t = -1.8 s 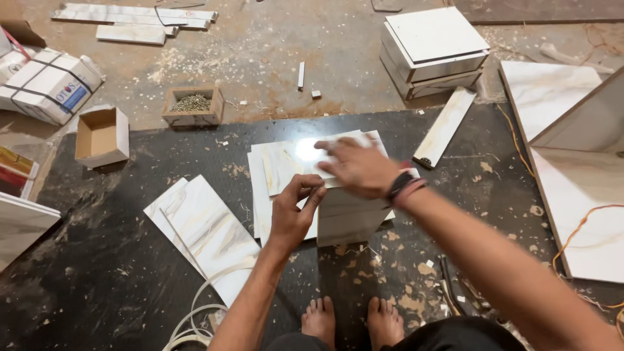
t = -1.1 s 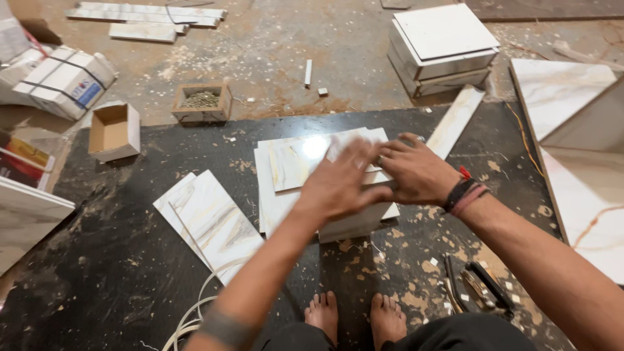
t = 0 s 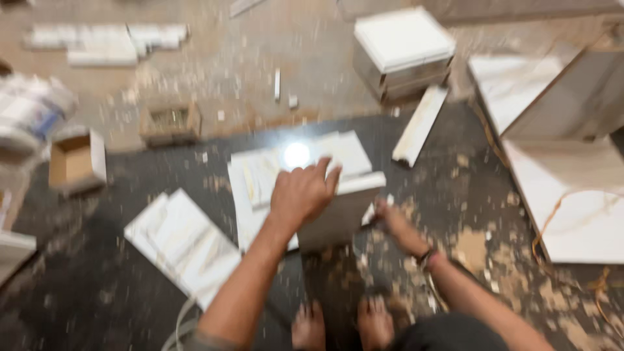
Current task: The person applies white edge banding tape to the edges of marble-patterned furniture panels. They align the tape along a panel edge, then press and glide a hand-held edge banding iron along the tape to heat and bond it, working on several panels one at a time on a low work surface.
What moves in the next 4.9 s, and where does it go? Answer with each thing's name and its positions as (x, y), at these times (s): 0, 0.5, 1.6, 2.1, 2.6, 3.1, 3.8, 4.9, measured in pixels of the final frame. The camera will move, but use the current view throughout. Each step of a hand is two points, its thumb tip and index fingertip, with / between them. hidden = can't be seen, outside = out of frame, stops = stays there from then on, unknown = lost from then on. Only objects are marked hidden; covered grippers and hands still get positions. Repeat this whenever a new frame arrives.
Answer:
marble-patterned furniture panel: (339, 213) (333, 217) (312, 217) (300, 215) (303, 215) (309, 229) (326, 224) (297, 211)
roll of white edge banding tape: (183, 324) (183, 324) (183, 324) (143, 338) (131, 343) (161, 350) (192, 312) (140, 290)
left hand: (338, 166)/(328, 160) (334, 175)/(325, 179) (315, 170)/(309, 170) (288, 213)/(284, 205) (290, 210)/(286, 203) (297, 236)/(296, 218) (290, 246)/(288, 232) (240, 219)/(242, 213)
right hand: (380, 189)/(366, 194) (371, 177)/(357, 184) (366, 173)/(382, 171) (294, 176)/(298, 158) (289, 167)/(298, 150) (300, 221)/(292, 195) (373, 208)/(373, 201) (343, 201)/(344, 192)

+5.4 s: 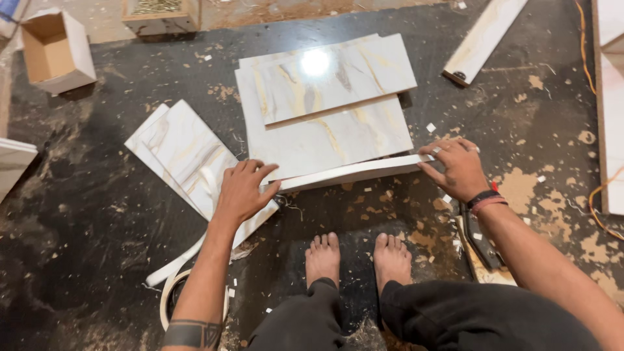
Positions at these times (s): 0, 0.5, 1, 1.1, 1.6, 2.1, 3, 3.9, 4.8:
marble-patterned furniture panel: (349, 174) (363, 158) (366, 155) (365, 153) (358, 158) (352, 152) (321, 160) (322, 162) (309, 159)
black-handled metal iron: (480, 242) (480, 242) (480, 242) (479, 232) (471, 214) (452, 149) (352, 154) (405, 148) (269, 161)
roll of white edge banding tape: (180, 278) (183, 261) (185, 250) (191, 236) (212, 200) (188, 239) (166, 260) (159, 262) (120, 269)
left hand: (279, 183)/(276, 166) (362, 161)/(365, 154) (359, 157)/(359, 153) (357, 154)/(357, 149) (354, 160)/(354, 154) (348, 156)/(347, 151) (313, 163)/(311, 160) (308, 165)/(306, 160) (217, 173)/(210, 168)
right hand: (416, 161)/(418, 150) (404, 149)/(407, 137) (497, 173)/(520, 173) (491, 191)/(499, 200) (486, 162)/(490, 174) (457, 102)/(462, 108) (336, 122)/(343, 122) (394, 117)/(404, 118) (226, 141)/(243, 136)

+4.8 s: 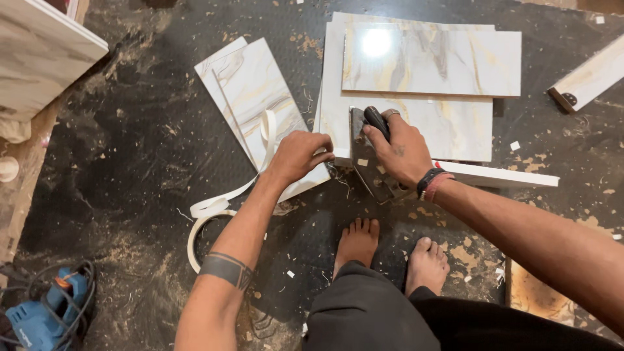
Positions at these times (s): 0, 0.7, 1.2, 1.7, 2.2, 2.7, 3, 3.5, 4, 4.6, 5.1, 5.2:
marble-patterned furniture panel: (449, 172) (426, 167) (423, 164) (431, 161) (424, 164) (439, 172) (435, 175) (443, 172) (442, 139) (448, 143) (439, 142) (439, 144)
black-handled metal iron: (375, 154) (348, 146) (348, 146) (353, 146) (474, 167) (564, 194) (547, 257) (568, 269) stops
roll of white edge banding tape: (213, 222) (189, 221) (190, 224) (202, 222) (228, 216) (289, 173) (297, 153) (270, 167) (238, 183) (213, 212) (210, 216) (210, 219)
left hand: (335, 155)/(330, 147) (316, 145)/(309, 145) (322, 142)/(318, 140) (323, 138)/(330, 141) (341, 139)/(340, 139) (351, 146)/(352, 140) (353, 151)/(355, 145) (358, 146)/(358, 142) (346, 116)/(346, 117) (450, 148)/(445, 123) (373, 151)/(375, 109) (378, 152)/(378, 110)
right hand: (367, 127)/(378, 124) (333, 120)/(348, 116) (331, 117)/(344, 115) (343, 118)/(356, 116) (502, 140)/(512, 134) outside (617, 244)/(614, 244) (620, 210)/outside (480, 104)/(491, 95) (446, 117)/(443, 107) (456, 106)/(456, 118) (452, 108)/(451, 119)

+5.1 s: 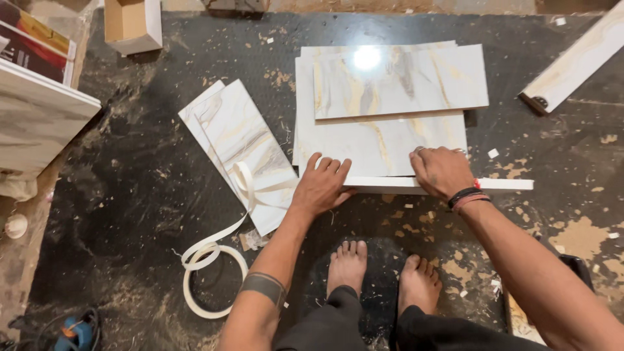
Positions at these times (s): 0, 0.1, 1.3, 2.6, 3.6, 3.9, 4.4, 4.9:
marble-patterned furniture panel: (405, 184) (404, 186) (410, 187) (408, 194) (488, 210) (549, 260) (545, 272) (510, 282)
black-handled metal iron: (564, 271) (564, 271) (564, 271) (564, 271) (564, 271) (564, 271) (546, 297) (605, 239)
roll of white edge banding tape: (215, 271) (214, 274) (222, 244) (204, 265) (376, 284) (192, 329) outside outside
left hand: (351, 195)/(347, 160) (354, 196)/(349, 162) (353, 191)/(345, 175) (340, 199)/(346, 168) (485, 222)/(490, 198) (466, 223)/(462, 212) (460, 229)/(461, 220) (441, 235)/(434, 228)
right hand: (413, 154)/(418, 161) (409, 156)/(413, 162) (378, 185)/(376, 163) (471, 146)/(473, 146) (474, 218)/(483, 198) (493, 224)/(519, 192) (586, 298)/(598, 310) outside

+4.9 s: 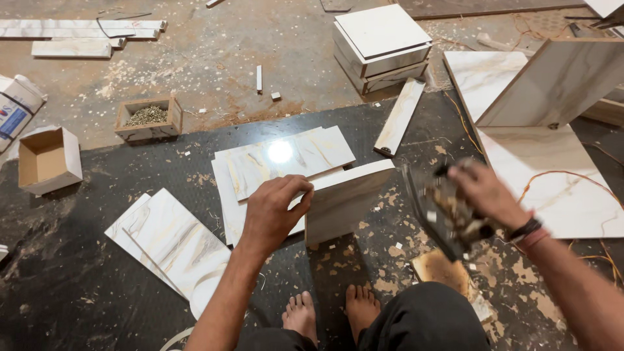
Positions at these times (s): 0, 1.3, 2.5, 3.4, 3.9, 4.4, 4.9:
marble-patterned furniture panel: (344, 203) (322, 222) (312, 222) (321, 218) (331, 213) (333, 211) (327, 220)
black-handled metal iron: (444, 210) (347, 170) (343, 168) (334, 170) (355, 166) (375, 165) (326, 177)
roll of white edge banding tape: (187, 327) outside outside outside stops
left hand: (311, 194)/(305, 190) (306, 190)/(300, 183) (301, 175)/(286, 149) (302, 215)/(283, 190) (320, 199)/(309, 194) (320, 199)/(308, 200) (315, 201)/(307, 200)
right hand: (450, 169)/(443, 176) (314, 119)/(337, 128) (310, 119)/(335, 122) (305, 122)/(328, 122) (335, 121)/(357, 125) (355, 115)/(372, 121) (299, 134)/(321, 132)

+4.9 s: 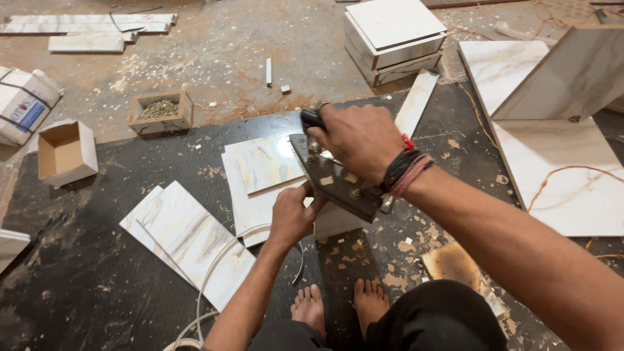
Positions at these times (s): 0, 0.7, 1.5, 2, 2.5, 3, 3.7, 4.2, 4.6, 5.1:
marble-patterned furniture panel: (339, 216) (354, 201) (360, 193) (339, 199) (337, 202) (353, 185) (349, 189) (352, 192) (344, 206) (275, 222)
black-handled metal iron: (339, 174) (450, 212) (447, 251) stops
left hand: (327, 197)/(318, 196) (323, 201)/(315, 182) (326, 185)/(325, 177) (319, 188)/(317, 179) (323, 185)/(318, 175) (327, 205)/(319, 174) (328, 190)/(323, 184) (332, 190)/(325, 182) (328, 216)/(322, 200) (233, 221)/(267, 208)
right hand: (312, 129)/(334, 127) (441, 187)/(450, 179) (433, 136)/(427, 135) (278, 160)/(284, 132) (339, 172)/(329, 137) (229, 228)/(215, 197) (268, 170)/(279, 161) (358, 134)/(359, 155) (360, 209)/(354, 178) (288, 224)/(275, 206)

